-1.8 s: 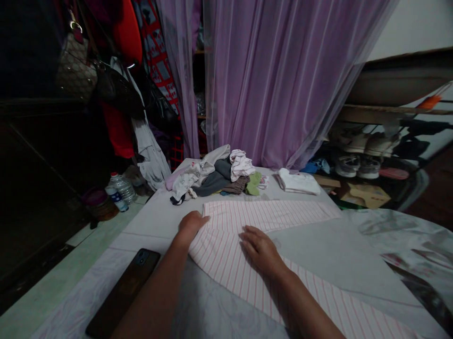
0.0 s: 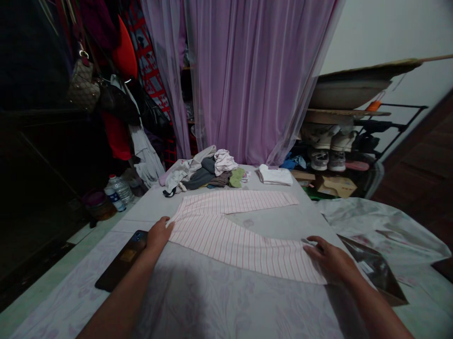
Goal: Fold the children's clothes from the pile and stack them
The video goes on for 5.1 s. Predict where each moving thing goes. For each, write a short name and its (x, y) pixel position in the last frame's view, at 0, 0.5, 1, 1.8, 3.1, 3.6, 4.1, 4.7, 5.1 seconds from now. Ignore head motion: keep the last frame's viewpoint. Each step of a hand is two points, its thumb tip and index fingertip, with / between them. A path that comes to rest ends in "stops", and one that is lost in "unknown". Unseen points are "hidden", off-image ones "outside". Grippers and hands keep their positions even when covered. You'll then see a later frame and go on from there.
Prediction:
left hand: (172, 222)/(169, 220) (178, 224)/(175, 216) (195, 248)/(202, 246) (206, 232)/(206, 228) (177, 205)/(180, 204) (186, 198)/(185, 197) (200, 204)/(201, 200) (197, 210)/(195, 202) (205, 228)/(206, 218)
right hand: (306, 247)/(307, 243) (305, 246)/(310, 239) (330, 289)/(309, 269) (290, 255)/(284, 255) (295, 280)/(294, 259) unknown

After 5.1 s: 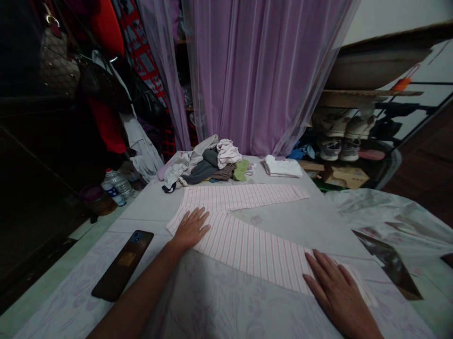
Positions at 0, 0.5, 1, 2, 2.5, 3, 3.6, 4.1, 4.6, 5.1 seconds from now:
pink striped children's pants: (232, 220) (232, 222) (235, 227) (232, 225) (234, 221) (235, 215) (237, 197) (235, 197) (237, 210) (239, 218)
left hand: (208, 226)/(209, 214) (230, 232)/(232, 221) (230, 225)/(231, 225) (206, 241)/(210, 233) (172, 240)/(185, 234) (178, 216)/(177, 217) (195, 184)/(192, 180) (190, 193)/(184, 198) (180, 201)/(176, 202) (221, 234)/(219, 232)
right hand: (307, 277)/(305, 256) (306, 275)/(305, 256) (307, 274)/(305, 256) (329, 286)/(316, 271) (346, 294)/(328, 280) (348, 247)/(345, 251) (299, 184)/(304, 181) (293, 180)/(297, 183) (323, 207)/(322, 211) (318, 218)/(318, 221)

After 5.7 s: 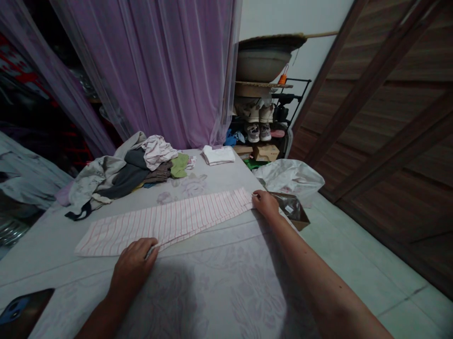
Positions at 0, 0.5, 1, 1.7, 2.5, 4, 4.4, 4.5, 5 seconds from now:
pink striped children's pants: (177, 219) (176, 220) (177, 219) (178, 220) (186, 220) (194, 219) (187, 222) (192, 222) (182, 224)
left hand: (156, 248)/(156, 246) (159, 245)/(157, 244) (159, 249)/(159, 247) (159, 250)/(160, 246) (172, 231)/(170, 218) (162, 231)/(160, 218) (141, 233)/(131, 220) (142, 232)/(132, 220) (104, 229)/(100, 225)
right hand: (255, 197)/(253, 195) (247, 191)/(250, 193) (253, 199)/(255, 202) (252, 193)/(255, 195) (203, 206)/(202, 197) (242, 195)/(248, 198) unknown

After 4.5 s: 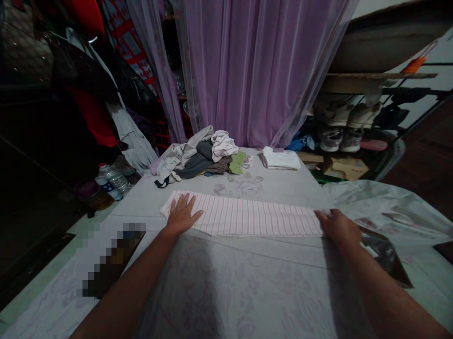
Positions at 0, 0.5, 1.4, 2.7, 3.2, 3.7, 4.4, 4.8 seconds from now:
left hand: (201, 211)/(194, 198) (177, 198)/(174, 194) (177, 228)/(184, 224) (172, 199)/(172, 204) (173, 201)/(171, 204) (187, 207)/(192, 198) (190, 204)/(185, 193) (201, 210)/(201, 201)
right hand: (315, 209)/(327, 211) (291, 207)/(291, 200) (205, 221)/(195, 210) (198, 180)/(196, 182) (212, 206)/(208, 207) (202, 228)/(195, 222) (199, 241)/(192, 232) (202, 243)/(197, 231)

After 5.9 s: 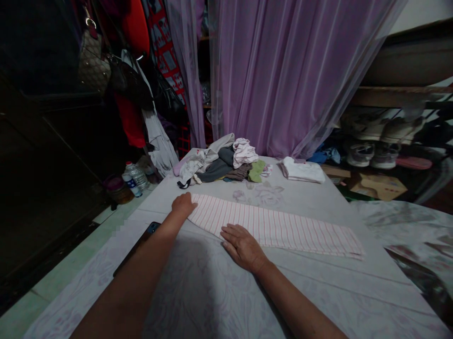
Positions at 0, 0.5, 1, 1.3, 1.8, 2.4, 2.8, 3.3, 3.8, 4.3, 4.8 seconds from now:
pink striped children's pants: (268, 228) (272, 227) (268, 228) (267, 228) (264, 227) (261, 224) (256, 222) stops
left hand: (195, 203)/(191, 198) (205, 223)/(207, 220) (205, 242)/(212, 236) (198, 236)/(204, 229) (199, 226)/(201, 223) (216, 213)/(215, 203) (217, 217)/(213, 203) (216, 216)/(209, 201) unknown
right hand: (224, 243)/(218, 234) (236, 233)/(229, 228) (226, 221)/(229, 235) (227, 226)/(229, 233) (225, 222)/(228, 235) (229, 217)/(226, 214) (250, 227)/(254, 213) (310, 237)/(307, 225) (355, 252)/(347, 240) (357, 244)/(354, 241) (348, 241)/(343, 232)

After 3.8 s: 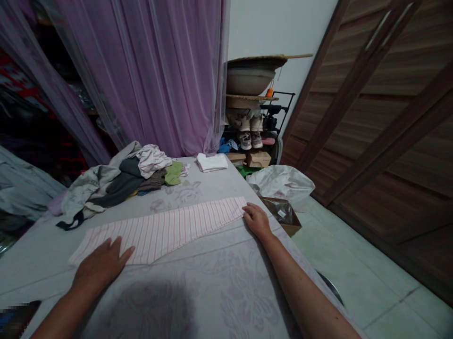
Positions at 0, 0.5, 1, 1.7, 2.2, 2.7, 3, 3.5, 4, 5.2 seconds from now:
pink striped children's pants: (170, 230) (170, 228) (169, 228) (173, 231) (176, 229) (175, 229) (176, 227) (176, 228) (175, 229) (181, 228)
right hand: (247, 214)/(243, 207) (246, 208)/(246, 206) (240, 209)/(238, 204) (249, 202)/(252, 203) (217, 225)/(217, 214) (244, 203)/(244, 201) (250, 206)/(250, 200) (250, 209)/(250, 205) (249, 210)/(249, 204) (247, 211)/(252, 203)

